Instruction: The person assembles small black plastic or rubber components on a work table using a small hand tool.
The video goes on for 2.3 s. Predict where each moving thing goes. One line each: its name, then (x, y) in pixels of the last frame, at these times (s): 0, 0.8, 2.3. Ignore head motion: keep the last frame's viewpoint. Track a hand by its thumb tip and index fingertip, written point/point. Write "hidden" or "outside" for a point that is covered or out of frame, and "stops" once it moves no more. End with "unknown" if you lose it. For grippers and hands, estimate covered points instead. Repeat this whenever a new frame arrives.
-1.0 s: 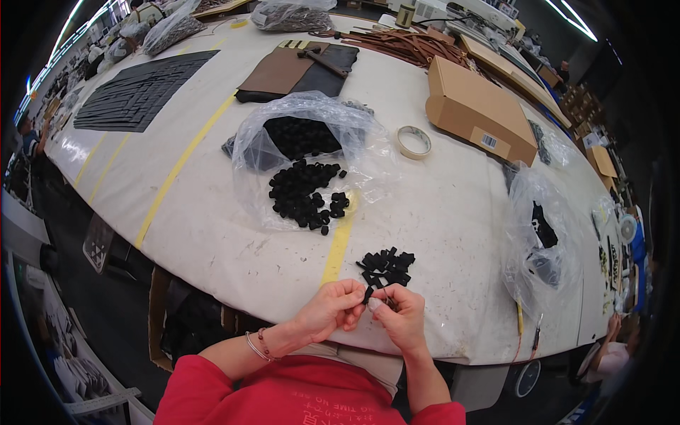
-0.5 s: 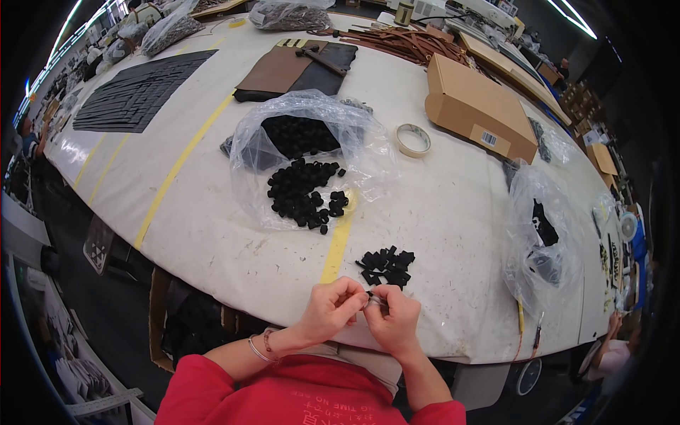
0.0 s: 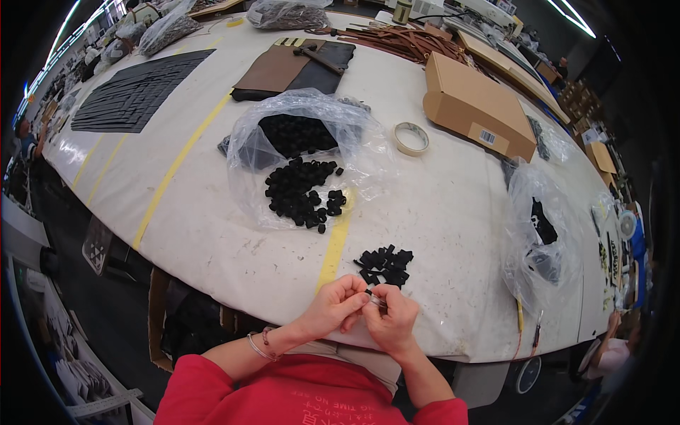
small black fabric loop: (368, 292) (361, 316) (350, 305)
small metal snips: (378, 302) (377, 298) (363, 311)
left hand: (366, 296)/(366, 295) (356, 314)/(355, 312) (345, 300)/(356, 301)
right hand: (371, 299)/(374, 291) (369, 317)/(370, 310) (364, 316)/(363, 314)

